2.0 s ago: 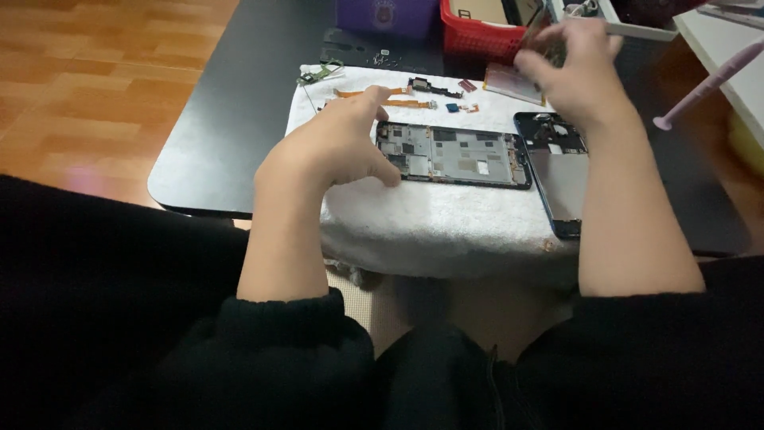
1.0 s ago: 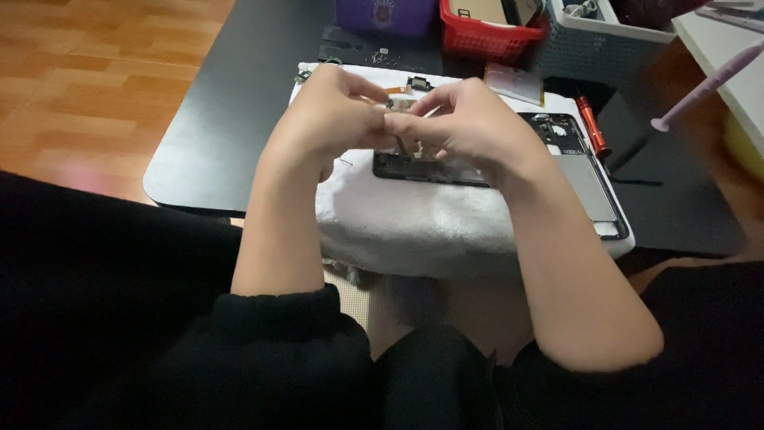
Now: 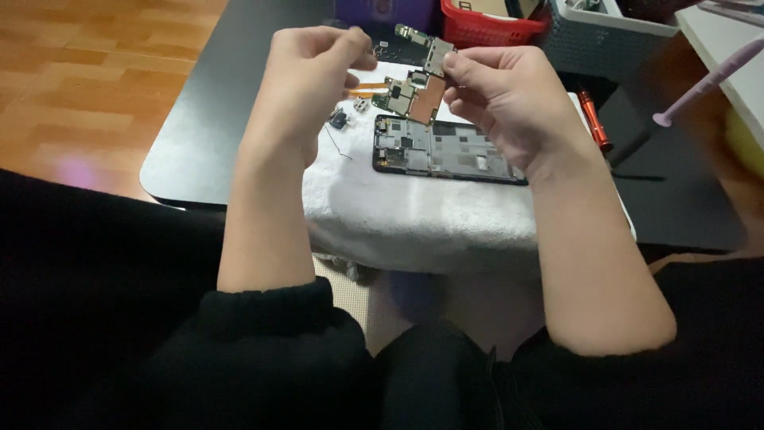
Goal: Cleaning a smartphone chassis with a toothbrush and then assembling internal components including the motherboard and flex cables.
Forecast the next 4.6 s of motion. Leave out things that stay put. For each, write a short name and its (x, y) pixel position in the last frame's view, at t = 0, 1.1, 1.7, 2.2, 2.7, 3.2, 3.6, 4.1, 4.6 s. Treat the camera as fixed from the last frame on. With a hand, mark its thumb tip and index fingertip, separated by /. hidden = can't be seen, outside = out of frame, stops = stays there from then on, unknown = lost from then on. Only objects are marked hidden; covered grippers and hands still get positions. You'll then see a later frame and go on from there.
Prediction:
phone motherboard: (420, 86) (413, 116) (407, 140) stops
left hand: (360, 35)/(378, 51) (393, 81)/(397, 66) (394, 170)/(374, 107) (383, 174)/(375, 116) (398, 167)/(385, 122) (391, 168)/(388, 123) (383, 161)/(372, 116) (376, 162)/(368, 125) (373, 165)/(370, 124)
right hand: (443, 61)/(434, 67) (424, 113)/(425, 95) (414, 132)/(421, 118) (409, 148)/(417, 123) (411, 149)/(417, 120) (412, 164)/(418, 124) (410, 166)/(419, 124) (409, 167)/(417, 126) (412, 175)/(415, 126)

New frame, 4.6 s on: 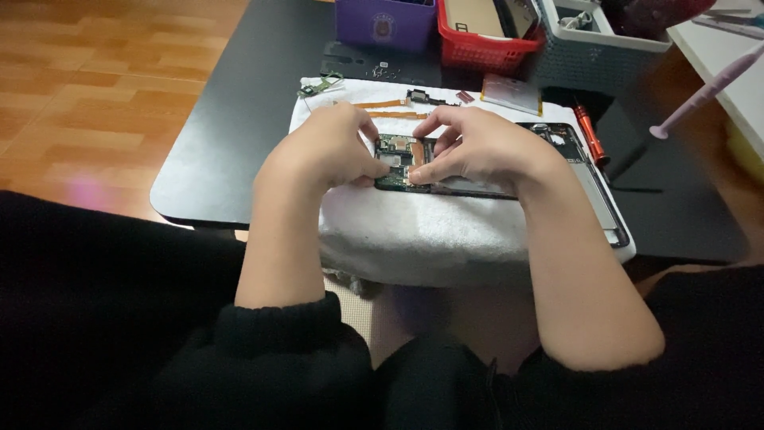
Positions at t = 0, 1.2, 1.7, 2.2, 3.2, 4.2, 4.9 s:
red screwdriver: (592, 137) (592, 137) (592, 137) (592, 137) (586, 124) (482, 36) (446, 50)
left hand: (375, 183)/(371, 143) (373, 184)/(369, 140) (372, 184)/(369, 139) (369, 175)/(374, 128) (376, 171)/(380, 131) stops
right hand: (412, 191)/(415, 143) (412, 193)/(416, 143) (410, 187)/(414, 144) (412, 196)/(406, 145) (581, 131)/(638, 125) (504, 8)/(497, 13) (470, 24)/(461, 28)

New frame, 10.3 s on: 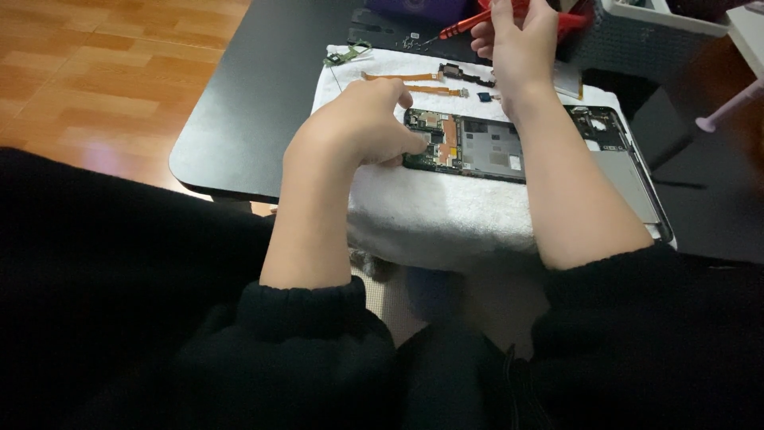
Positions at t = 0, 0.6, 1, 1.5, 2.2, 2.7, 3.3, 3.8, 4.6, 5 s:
red screwdriver: (475, 21) (475, 21) (475, 21) (475, 21) (476, 18) (457, 17) (437, 15) outside (476, 81) (511, 71)
left hand: (407, 147)/(407, 106) (415, 144)/(407, 107) (416, 144)/(408, 107) (413, 145)/(405, 102) (411, 145)/(407, 105) (412, 175)/(411, 113) (427, 171)/(409, 104) (426, 167)/(407, 103) (427, 170)/(409, 102) (428, 161)/(413, 96)
right hand: outside outside outside/(488, 8) outside/(487, 5) outside outside (434, 42)/(430, 41) (466, 15)/(476, 12) (444, 126)/(455, 121) (483, 120)/(478, 109)

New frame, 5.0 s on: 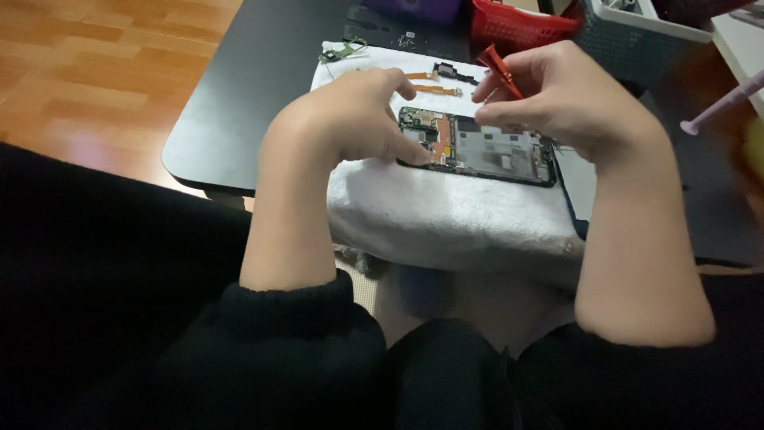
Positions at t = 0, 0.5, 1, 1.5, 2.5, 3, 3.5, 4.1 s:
red screwdriver: (504, 75) hidden hidden hidden (459, 99) (463, 96) (457, 99) (466, 96)
left hand: (421, 162)/(407, 97) (414, 152)/(403, 95) (429, 221)/(419, 170) (418, 174)/(407, 119) (411, 166)/(405, 108) (409, 167)/(405, 106) (414, 167)/(406, 108) (416, 139)/(420, 127)
right hand: (476, 123)/(471, 111) (595, 223)/(520, 183) (605, 62)/(567, 44) (684, 207)/(608, 149) (441, 153)/(432, 127) (437, 146)/(430, 122) (438, 151)/(433, 133) (440, 141)/(424, 124)

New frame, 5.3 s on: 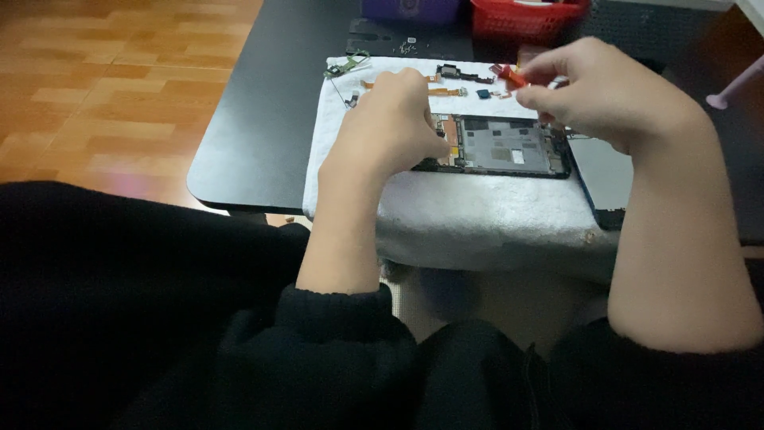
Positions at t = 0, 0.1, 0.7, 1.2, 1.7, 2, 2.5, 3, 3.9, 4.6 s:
red screwdriver: (517, 80) (530, 95) (565, 139) (547, 128) hidden hidden hidden hidden hidden hidden
left hand: (433, 152)/(419, 141) (440, 138)/(423, 150) (446, 132)/(427, 143) (452, 104)/(442, 116) (460, 81)/(462, 79) (471, 64)/(472, 63) (476, 44)/(476, 40) (468, 45)/(473, 45) (442, 52)/(441, 71) (418, 129)/(422, 127)
right hand: (520, 96)/(505, 90) (530, 111)/(519, 99) (529, 136)/(527, 112) (481, 74)/(470, 78) (463, 70)/(459, 79) (477, 61)/(464, 75) (483, 43)/(467, 55) (478, 45)/(465, 58) (451, 64)/(439, 73) (462, 81)/(456, 92)

